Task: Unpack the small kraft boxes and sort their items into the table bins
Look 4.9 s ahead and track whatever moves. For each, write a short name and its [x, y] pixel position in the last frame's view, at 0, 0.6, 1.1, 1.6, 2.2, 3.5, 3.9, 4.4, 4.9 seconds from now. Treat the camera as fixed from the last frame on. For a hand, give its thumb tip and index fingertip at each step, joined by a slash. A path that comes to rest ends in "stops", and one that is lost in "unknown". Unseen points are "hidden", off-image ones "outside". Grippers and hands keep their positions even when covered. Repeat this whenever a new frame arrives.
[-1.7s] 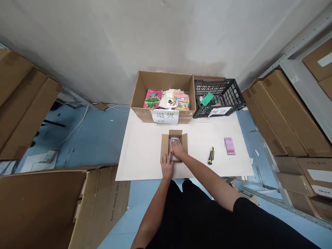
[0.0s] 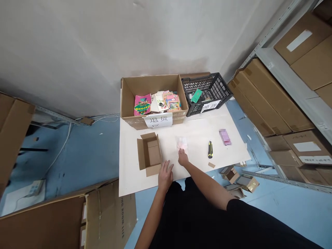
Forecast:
translucent white wrapping sheet: [183, 145] [190, 144] [199, 142] [199, 142] [199, 142] hidden hidden [196, 148] [187, 152]
peach-pink retail packet: [183, 146] [181, 146] [183, 146] [184, 141] [178, 126] [172, 112] [173, 101] stops
left hand: [169, 173]/[173, 165] [177, 158]/[177, 150] [180, 151]/[178, 145] [183, 146]/[182, 144] [183, 137]/[178, 127] [169, 122]/[164, 110] [165, 111]/[160, 103] [192, 165]/[191, 159] [186, 161]/[184, 150]
right hand: [180, 159]/[177, 150] [202, 154]/[201, 147] [193, 158]/[189, 148] [192, 148]/[191, 142] [186, 136]/[182, 129] [178, 119]/[178, 111] [188, 110]/[186, 105] [199, 162]/[198, 154] [186, 154]/[186, 156]

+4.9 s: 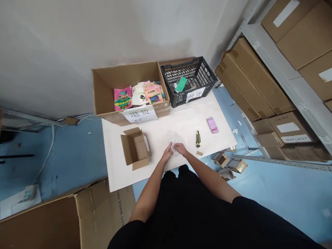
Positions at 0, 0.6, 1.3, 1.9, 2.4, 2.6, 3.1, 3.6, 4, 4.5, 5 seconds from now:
small open kraft box: [136, 148] [136, 154] [173, 134] [269, 168] [232, 158] stops
translucent white wrapping sheet: [175, 144] [135, 137] [173, 134] [258, 162] hidden hidden hidden hidden hidden hidden hidden
left hand: [174, 153]/[172, 142] [142, 166]/[137, 157] [171, 155]/[171, 154] [255, 177]/[258, 177] [252, 171]/[260, 168] [244, 169]/[252, 165] [194, 175]/[197, 165] [81, 248]/[70, 240] outside outside outside
right hand: [172, 146]/[173, 148] [134, 150]/[132, 150] [180, 154]/[179, 150] [260, 185]/[260, 183] [264, 185]/[265, 179] [254, 177]/[254, 171] [207, 169]/[206, 160] [98, 224]/[83, 222] outside outside [73, 248]/outside

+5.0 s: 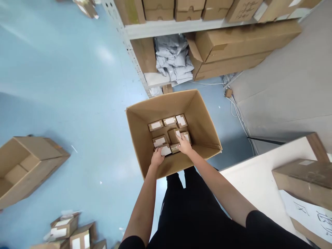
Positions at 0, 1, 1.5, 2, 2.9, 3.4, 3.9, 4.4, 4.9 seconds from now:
taped kraft box with white label: [176, 148] [177, 147] [178, 148] [176, 135] [277, 208] [265, 217] [285, 237] [279, 233] [279, 239]
left hand: [163, 155]/[162, 147] [176, 150]/[173, 146] [175, 147]/[173, 144] [174, 140]/[173, 134] [256, 199]/[263, 197] [247, 217]/[254, 207] [263, 239]/[271, 246] [271, 231]/[285, 223] [270, 237]/[280, 223]
right hand: [178, 145]/[177, 135] [179, 148]/[179, 141] [179, 147]/[179, 143] [182, 139]/[180, 133] [263, 214]/[270, 207] [246, 226]/[255, 218] unknown

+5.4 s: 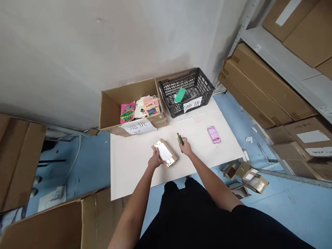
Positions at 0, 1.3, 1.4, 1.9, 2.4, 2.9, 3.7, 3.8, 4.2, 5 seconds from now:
yellow and black utility knife: [181, 140] [185, 169] [188, 164] [179, 148] [178, 149] [185, 155] [184, 155] [184, 156] [185, 159] [180, 154]
left hand: [165, 161]/[157, 147] [167, 161]/[163, 147] [167, 161]/[163, 147] [167, 164]/[160, 155] [166, 164]/[159, 154] [172, 160]/[170, 152] [172, 160]/[170, 151] [172, 160]/[170, 151] [172, 160]/[170, 152] [162, 159]/[161, 149]
right hand: [180, 145]/[180, 139] [185, 176]/[181, 167] [187, 171]/[185, 161] [173, 155]/[180, 147] [175, 155]/[178, 147] [184, 158]/[184, 152] [183, 158]/[182, 153] [183, 158]/[183, 154] [184, 162]/[183, 157] [176, 158]/[182, 150]

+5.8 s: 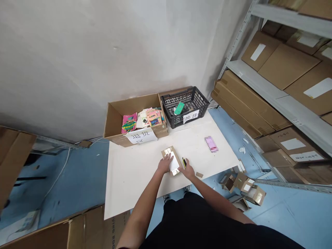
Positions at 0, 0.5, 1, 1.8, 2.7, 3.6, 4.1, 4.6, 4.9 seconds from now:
taped kraft box with white label: [172, 160] [167, 165] [169, 165] [170, 162] [170, 163] [170, 163] [175, 163] [161, 163] [152, 165]
yellow and black utility knife: [185, 163] [181, 153] [184, 154] [185, 156] [185, 157] [190, 166] [183, 152] [175, 170] [165, 168]
left hand: [169, 170]/[174, 156] [167, 178]/[166, 165] [172, 169]/[170, 161] [176, 167]/[172, 158] [177, 167]/[173, 158] [173, 164]/[170, 157] [174, 171]/[173, 163] [158, 172]/[157, 164] [148, 177]/[149, 169]
right hand: [179, 166]/[186, 157] [176, 162]/[182, 150] [181, 155]/[184, 151] [183, 156]/[184, 159] [183, 157]/[185, 161] [185, 163]/[187, 167] [180, 152]/[182, 154] [174, 160]/[173, 166] [164, 159]/[162, 163]

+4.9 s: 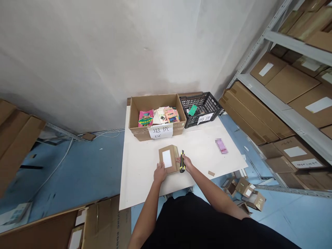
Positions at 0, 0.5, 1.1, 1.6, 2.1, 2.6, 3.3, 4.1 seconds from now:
taped kraft box with white label: [169, 159] [161, 163] [173, 161] [174, 161] [175, 160] [176, 160] [168, 163] [169, 161]
yellow and black utility knife: [182, 163] [176, 167] [174, 154] [173, 153] [175, 156] [190, 176] [184, 156] [188, 165]
left hand: [165, 170]/[164, 164] [155, 171]/[157, 155] [174, 170]/[170, 153] [173, 169]/[170, 153] [173, 170]/[170, 153] [174, 169]/[170, 152] [172, 166]/[170, 158] [173, 165]/[172, 157]
right hand: [182, 154]/[180, 158] [173, 158]/[174, 160] [176, 158]/[174, 149] [174, 156]/[171, 149] [175, 164]/[172, 155] [191, 181]/[187, 171] [179, 156]/[183, 155] [184, 159]/[186, 163]

